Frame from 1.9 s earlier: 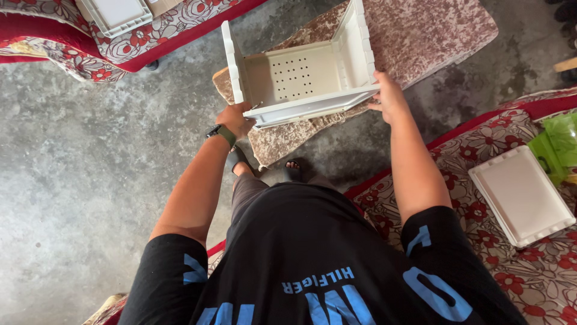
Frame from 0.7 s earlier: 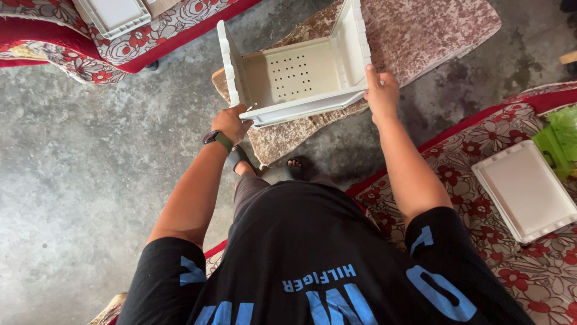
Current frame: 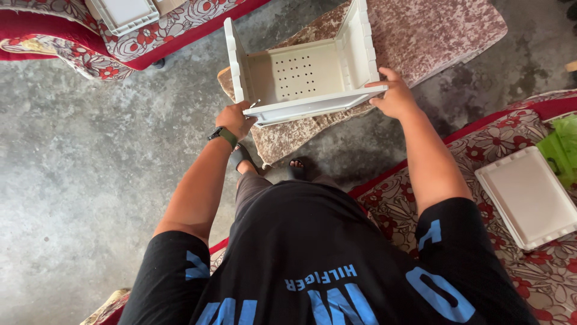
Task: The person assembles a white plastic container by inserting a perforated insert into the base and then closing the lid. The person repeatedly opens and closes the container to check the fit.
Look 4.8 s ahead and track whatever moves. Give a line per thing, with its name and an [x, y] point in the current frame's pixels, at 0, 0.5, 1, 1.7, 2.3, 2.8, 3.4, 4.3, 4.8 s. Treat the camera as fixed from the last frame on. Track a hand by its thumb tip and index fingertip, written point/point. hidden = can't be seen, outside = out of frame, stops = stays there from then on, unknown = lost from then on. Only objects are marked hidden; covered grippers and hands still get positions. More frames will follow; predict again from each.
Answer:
right hand: [371, 101]/[367, 86] [367, 100]/[371, 86] [366, 97]/[369, 88] [367, 99]/[369, 88] [358, 101]/[368, 89] [367, 96]/[368, 86] [367, 96]/[367, 87] [364, 99]/[365, 90] [350, 101]/[355, 86]

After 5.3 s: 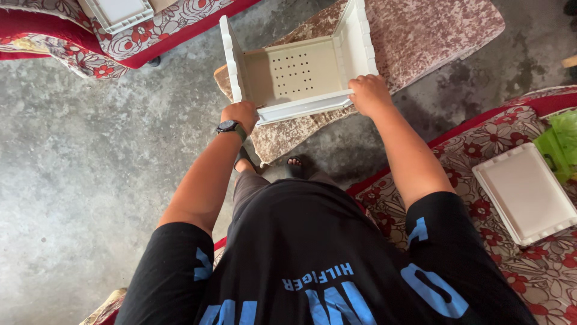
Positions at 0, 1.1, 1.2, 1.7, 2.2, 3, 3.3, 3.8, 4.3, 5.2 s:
left hand: [257, 118]/[250, 113] [257, 118]/[250, 116] [257, 119]/[251, 116] [254, 116]/[254, 111] [254, 118]/[253, 113] [266, 114]/[264, 109] [268, 116]/[265, 109] [253, 115]/[253, 109] stops
right hand: [350, 97]/[353, 91] [304, 109]/[307, 104] [304, 111]/[307, 104] [361, 98]/[367, 87] [359, 96]/[366, 86] [296, 110]/[299, 105] [296, 110]/[299, 105] [332, 101]/[336, 96] [332, 101]/[335, 95] [311, 60]/[316, 50]

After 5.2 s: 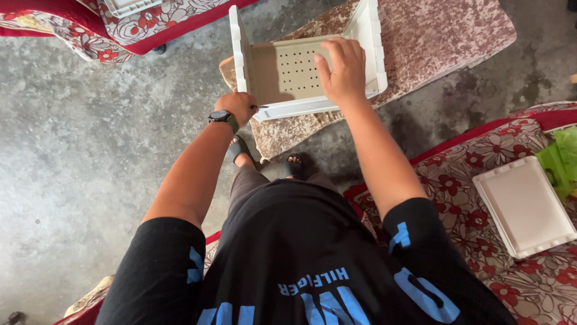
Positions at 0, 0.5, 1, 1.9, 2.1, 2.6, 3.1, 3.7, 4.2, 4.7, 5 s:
left hand: [256, 110]/[255, 109] [257, 111]/[256, 109] [257, 112]/[255, 111] [257, 114]/[256, 112] [257, 113]/[257, 111] [256, 114]/[257, 110] [253, 112]/[250, 108] [252, 117]/[251, 111] [251, 118]/[253, 111] [247, 105]/[234, 89] [251, 105]/[245, 84]
right hand: [319, 59]/[325, 49] [308, 82]/[317, 80] [282, 90]/[292, 89] [299, 78]/[305, 71] [300, 92]/[308, 98] [292, 77]/[297, 68] [302, 93]/[311, 98] [310, 91]/[318, 88] [369, 82]/[389, 66] [348, 89]/[360, 81] [348, 89]/[359, 82]

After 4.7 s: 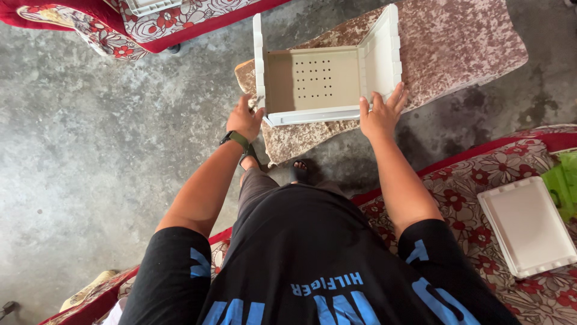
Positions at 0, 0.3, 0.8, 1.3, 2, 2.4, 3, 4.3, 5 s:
white plastic container: [325, 75] [325, 76] [325, 74] [323, 78] [324, 77] [324, 76] [325, 80] [336, 63] [324, 52]
left hand: [263, 111]/[251, 94] [266, 111]/[262, 90] [269, 119]/[263, 92] [266, 120]/[260, 100] [263, 120]/[259, 100] [258, 117]/[256, 101] [260, 124]/[258, 114] [282, 125]/[266, 110] [273, 126]/[259, 113]
right hand: [362, 101]/[374, 93] [362, 101]/[372, 94] [362, 99]/[376, 86] [386, 97]/[390, 99] [388, 100]/[390, 98] [386, 101]/[388, 100] [385, 110]/[381, 109] [412, 84]/[421, 60] [357, 58]/[385, 26]

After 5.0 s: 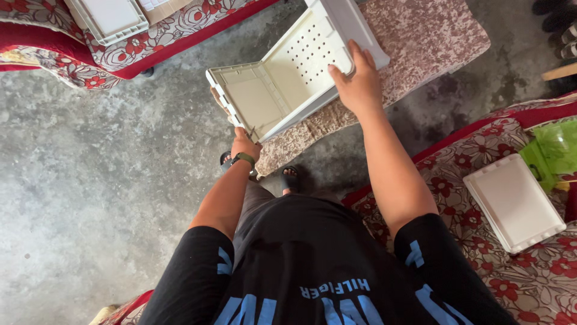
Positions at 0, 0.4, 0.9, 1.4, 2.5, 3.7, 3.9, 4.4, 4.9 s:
white plastic container: [298, 68] [296, 62] [285, 52] [285, 51] [265, 74] [268, 78] [269, 82] [285, 71] [283, 68]
left hand: [259, 144]/[244, 133] [251, 139]/[236, 128] [256, 145]/[240, 135] [267, 142]/[257, 141] [277, 130]/[274, 127] [285, 137]/[279, 131] [287, 140]/[269, 134] [268, 114]/[258, 98] [255, 107]/[249, 112]
right hand: [330, 70]/[351, 38] [323, 83]/[338, 33] [297, 67]/[301, 24] [297, 86]/[294, 54] [289, 89]/[298, 84] [290, 70]/[299, 66] [326, 53]/[341, 50] [359, 75]/[365, 74] [331, 96]/[341, 91]

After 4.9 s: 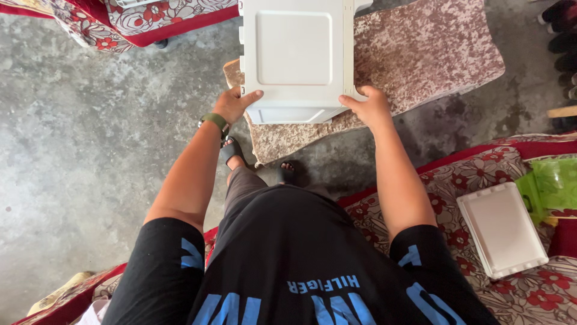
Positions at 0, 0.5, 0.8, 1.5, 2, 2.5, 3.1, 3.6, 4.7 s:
white plastic container: [298, 59] [288, 57] [290, 55] [283, 52] [290, 49] [292, 46] [298, 41] [298, 44] [320, 45]
left hand: [261, 93]/[254, 97] [253, 89]/[251, 90] [251, 90]/[248, 91] [204, 79]/[212, 79] [223, 62]/[228, 64] [258, 61]/[238, 66] [261, 59]/[242, 66] [261, 60]/[240, 66] [289, 72]/[277, 71]
right hand: [341, 97]/[352, 94] [324, 43]/[335, 55] [301, 61]/[311, 61] [316, 50]/[338, 29] [318, 52]/[341, 32] [291, 46]/[307, 12] [288, 58]/[295, 27] [286, 66]/[295, 37] [317, 67]/[329, 48]

